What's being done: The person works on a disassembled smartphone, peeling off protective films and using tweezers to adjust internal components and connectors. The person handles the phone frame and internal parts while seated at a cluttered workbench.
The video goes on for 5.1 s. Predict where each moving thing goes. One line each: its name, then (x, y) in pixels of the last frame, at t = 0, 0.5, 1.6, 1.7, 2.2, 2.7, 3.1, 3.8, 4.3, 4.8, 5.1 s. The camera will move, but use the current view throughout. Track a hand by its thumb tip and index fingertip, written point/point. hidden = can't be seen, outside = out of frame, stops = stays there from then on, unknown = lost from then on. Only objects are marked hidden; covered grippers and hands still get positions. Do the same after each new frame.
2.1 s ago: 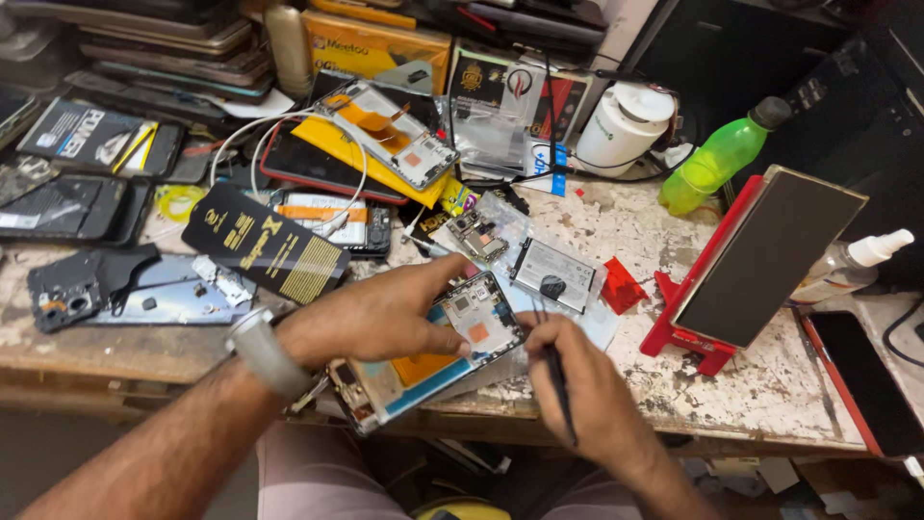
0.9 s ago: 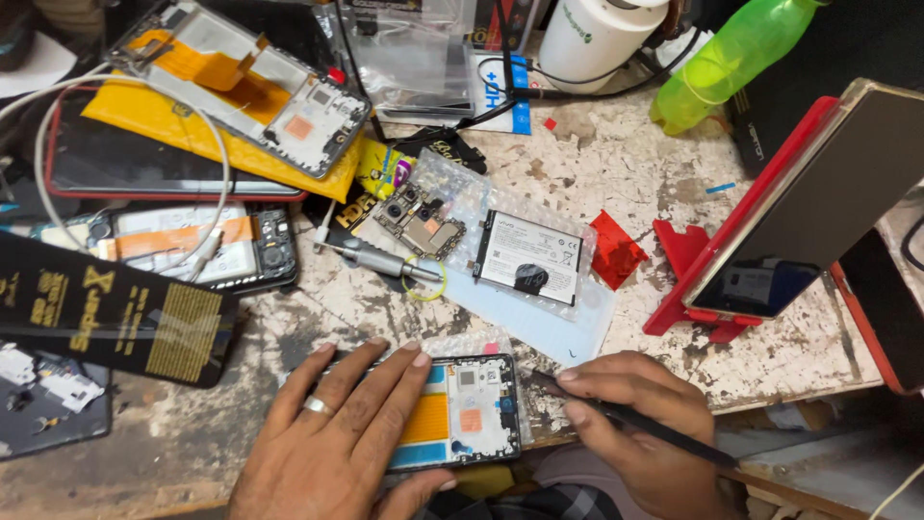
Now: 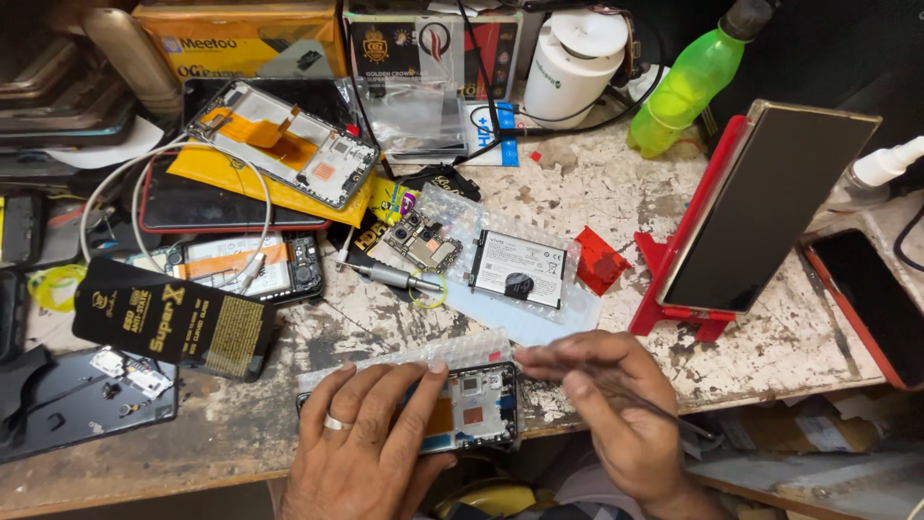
phone frame with blue adhesive and orange flex cable: (411, 413) (416, 418) (401, 431) (384, 454) (385, 503) (388, 496) (379, 489) (378, 496) (375, 501) stops
black tweezers: (621, 394) (578, 399) (623, 441) (607, 464) (655, 519) outside outside outside outside outside outside
left hand: (448, 462)/(434, 368) (448, 471)/(424, 373) outside/(250, 417) outside/(350, 400) (435, 512)/(420, 423) (442, 508)/(432, 436) (427, 495)/(418, 427) (432, 503)/(417, 429) (429, 507)/(417, 434) stops
right hand: (579, 373)/(568, 350) (539, 367)/(531, 347) (552, 446)/(585, 414) (534, 469)/(569, 434) (661, 489)/(586, 447) outside/(573, 505) outside/(561, 507) outside outside outside outside

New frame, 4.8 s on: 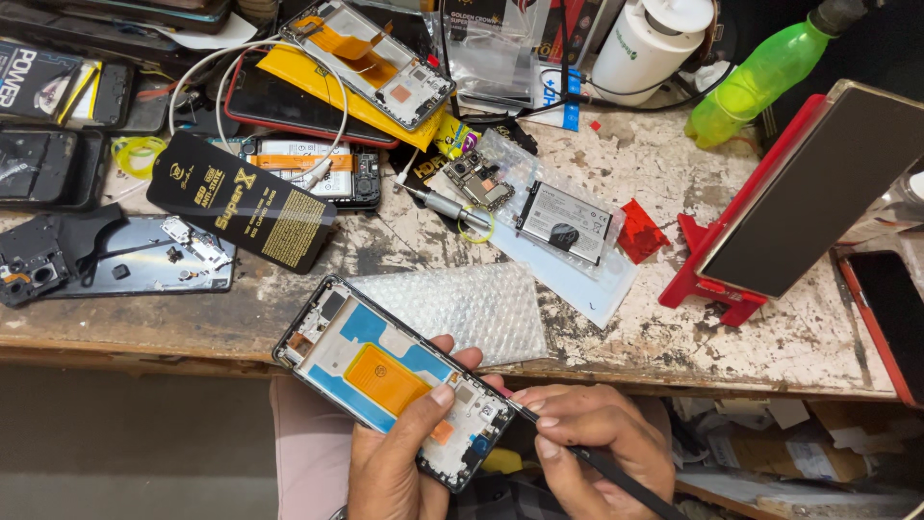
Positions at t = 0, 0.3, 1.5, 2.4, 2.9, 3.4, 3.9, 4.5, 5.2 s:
phone frame with blue adhesive and orange flex cable: (394, 383) (396, 382) (392, 390) (391, 394) (378, 391) (347, 381) (450, 405) (411, 371) (450, 409)
black tweezers: (595, 459) (601, 456) (604, 465) (593, 439) (638, 462) (653, 447) (646, 441) (657, 437) (636, 435)
left hand: (445, 393)/(436, 340) (442, 388)/(436, 340) (445, 396)/(437, 348) (446, 408)/(435, 351) (436, 396)/(423, 345) (412, 381)/(399, 327) (499, 445)/(508, 373) (462, 386)/(453, 324) (493, 449)/(494, 363)
right hand: (541, 431)/(549, 430) (551, 437)/(555, 432) (545, 439)/(553, 433) (567, 454)/(575, 441) (587, 449)/(599, 425) (598, 418)/(582, 399) (584, 407)/(580, 388) (596, 406)/(604, 378) (568, 405)/(586, 381)

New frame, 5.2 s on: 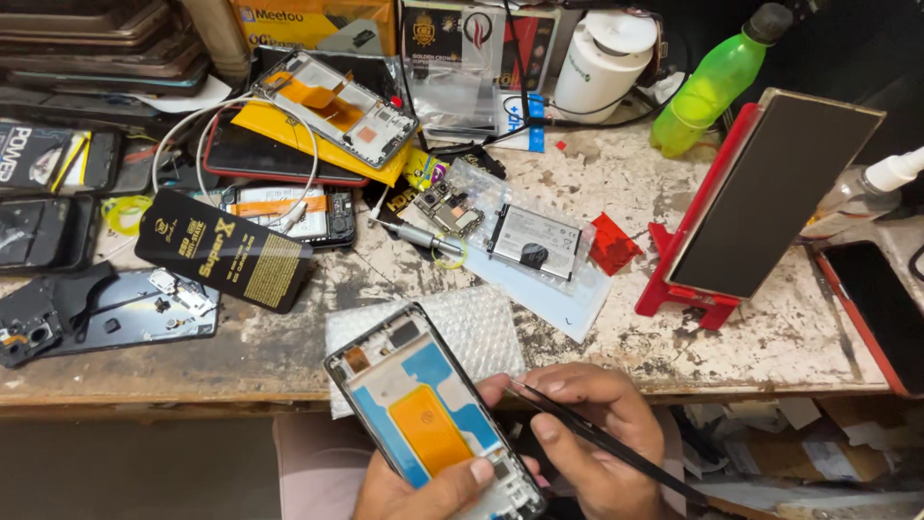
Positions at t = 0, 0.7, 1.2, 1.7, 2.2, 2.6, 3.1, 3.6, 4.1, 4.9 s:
phone frame with blue adhesive and orange flex cable: (432, 429) (433, 421) (398, 402) (389, 409) (391, 415) (384, 418) (379, 424) (376, 427) (377, 429) (386, 431)
black tweezers: (609, 442) (618, 449) (601, 442) (592, 476) (587, 486) (588, 488) (569, 492) (565, 489) (567, 483) (589, 489)
left hand: (474, 466)/(474, 381) (473, 457)/(470, 374) (446, 423)/(428, 353) (444, 429)/(420, 353) (446, 437)/(421, 364) (438, 434)/(416, 364) (441, 437)/(413, 370) (432, 434)/(410, 374) (436, 440)/(412, 374) (438, 443)/(415, 377)
right hand: (543, 417)/(558, 392) (547, 409)/(556, 399) (562, 434)/(564, 412) (546, 457)/(554, 447) (535, 458)/(546, 454) (541, 458)/(552, 454) (526, 457)/(539, 461) (518, 455)/(531, 456) (534, 456)/(544, 459) (541, 465)/(561, 453)

